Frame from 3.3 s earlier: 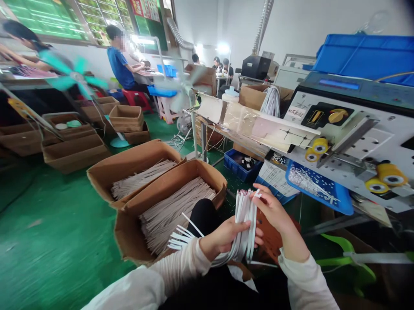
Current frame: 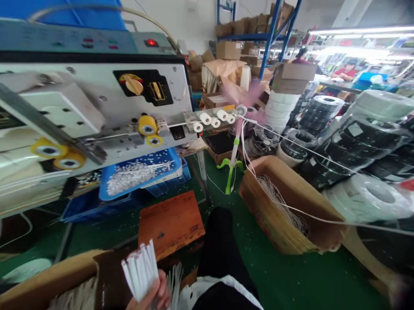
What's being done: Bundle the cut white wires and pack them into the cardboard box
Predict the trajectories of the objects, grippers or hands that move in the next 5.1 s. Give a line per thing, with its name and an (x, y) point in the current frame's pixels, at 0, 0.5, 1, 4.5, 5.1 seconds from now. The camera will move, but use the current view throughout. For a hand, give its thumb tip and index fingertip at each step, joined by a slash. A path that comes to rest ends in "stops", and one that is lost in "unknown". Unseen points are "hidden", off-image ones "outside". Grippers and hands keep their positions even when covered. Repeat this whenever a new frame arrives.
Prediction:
large bundle of cut white wires: hidden (170, 288) (169, 287) outside outside
long white feed cable: hidden (255, 177) (249, 145) hidden (228, 152)

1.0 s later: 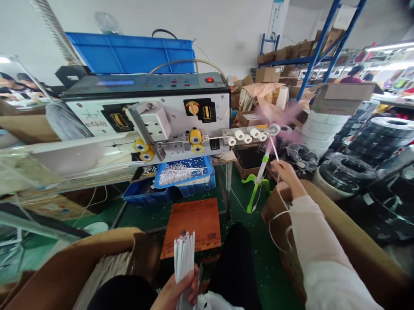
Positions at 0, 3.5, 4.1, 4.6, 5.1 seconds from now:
large bundle of cut white wires: (184, 280) (134, 287) (117, 309) outside (130, 307)
small bunch of cut white wires: hidden (84, 174) (84, 174) (79, 189) (134, 303)
long white feed cable: (278, 164) hidden (256, 167) stops
left hand: (195, 270)/(198, 272) (138, 288)/(155, 284) (121, 296)/(141, 287) (102, 304)/(120, 298) (144, 277)/(154, 280)
right hand: (273, 164)/(271, 164) (167, 88)/(156, 79) (123, 177)/(130, 174) (123, 201)/(117, 202) (139, 276)/(136, 289)

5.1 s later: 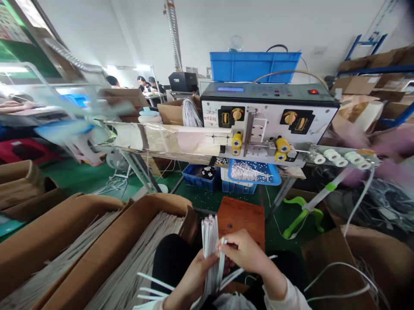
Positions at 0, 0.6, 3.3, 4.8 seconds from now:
large bundle of cut white wires: (211, 267) (223, 275) (211, 276) (193, 270)
small bunch of cut white wires: (221, 267) (232, 262) hidden hidden
left hand: (223, 250)/(224, 256) (234, 265)/(237, 266) (220, 259)/(226, 259) (201, 262)/(209, 261)
right hand: (220, 247)/(216, 256) (232, 237)/(234, 247) (284, 228)/(282, 228) (231, 172)/(233, 173)

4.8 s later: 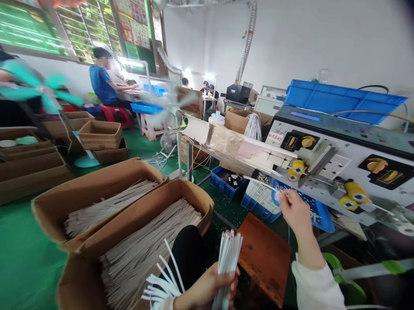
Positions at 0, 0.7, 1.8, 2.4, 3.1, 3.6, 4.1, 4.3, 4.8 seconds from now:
large bundle of cut white wires: (224, 276) (230, 281) (211, 253) (243, 281) (252, 272) (295, 208) (311, 195) (319, 204) (278, 183)
small bunch of cut white wires: (256, 164) (256, 164) (242, 199) (257, 275) hidden hidden hidden hidden hidden
single cut white wire: (264, 183) (316, 213) (318, 220) stops
left hand: (235, 273)/(239, 276) (243, 275)/(243, 279) (225, 240)/(228, 240) (256, 255)/(264, 258) (272, 257)/(271, 252) (323, 183)/(324, 183) (356, 152)/(357, 153) (351, 168)/(369, 185) (299, 178)/(307, 180)
right hand: (282, 195)/(282, 196) (305, 219)/(301, 216) (257, 219)/(252, 224) (259, 230)/(254, 228) (275, 232)/(274, 212) (270, 218)/(271, 198) (254, 245)/(257, 240) (265, 243)/(264, 241) (279, 249)/(279, 246)

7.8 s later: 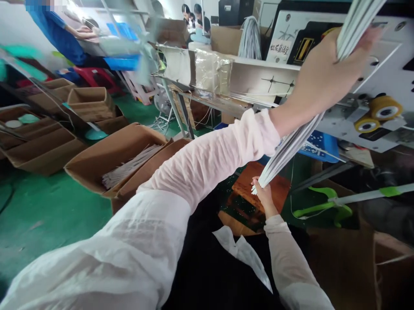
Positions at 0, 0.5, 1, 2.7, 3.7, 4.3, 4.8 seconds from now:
large bundle of cut white wires: (304, 131) (300, 132) (256, 136) (221, 215) (242, 215) (237, 189) (296, 132)
left hand: (385, 31)/(375, 43) (301, 61)/(306, 71) (259, 95)/(256, 108) (229, 196)/(227, 183) (270, 196)/(269, 200) (286, 149)/(276, 157) (354, 50)/(354, 75)
right hand: (255, 179)/(257, 179) (271, 181)/(272, 182) (277, 182)/(276, 183) (277, 197)/(273, 199) (271, 182)/(254, 156) (268, 157)/(258, 148) (244, 177)/(244, 178)

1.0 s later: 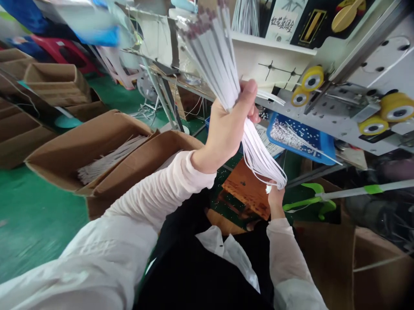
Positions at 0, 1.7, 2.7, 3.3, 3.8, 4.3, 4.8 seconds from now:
large bundle of cut white wires: (249, 133) (208, 221) (230, 227) (224, 198) (296, 132) (299, 132) (234, 135)
left hand: (256, 83)/(251, 101) (216, 204)/(215, 188) (263, 207)/(261, 208) (283, 152)/(272, 161) (394, 21)/(388, 59) (384, 42)/(390, 54) (249, 85)/(242, 100)
right hand: (270, 182)/(268, 182) (269, 202)/(265, 203) (265, 191)/(246, 158) (263, 162)/(251, 149) (235, 178)/(235, 178) (267, 177)/(263, 184) (256, 181)/(255, 181)

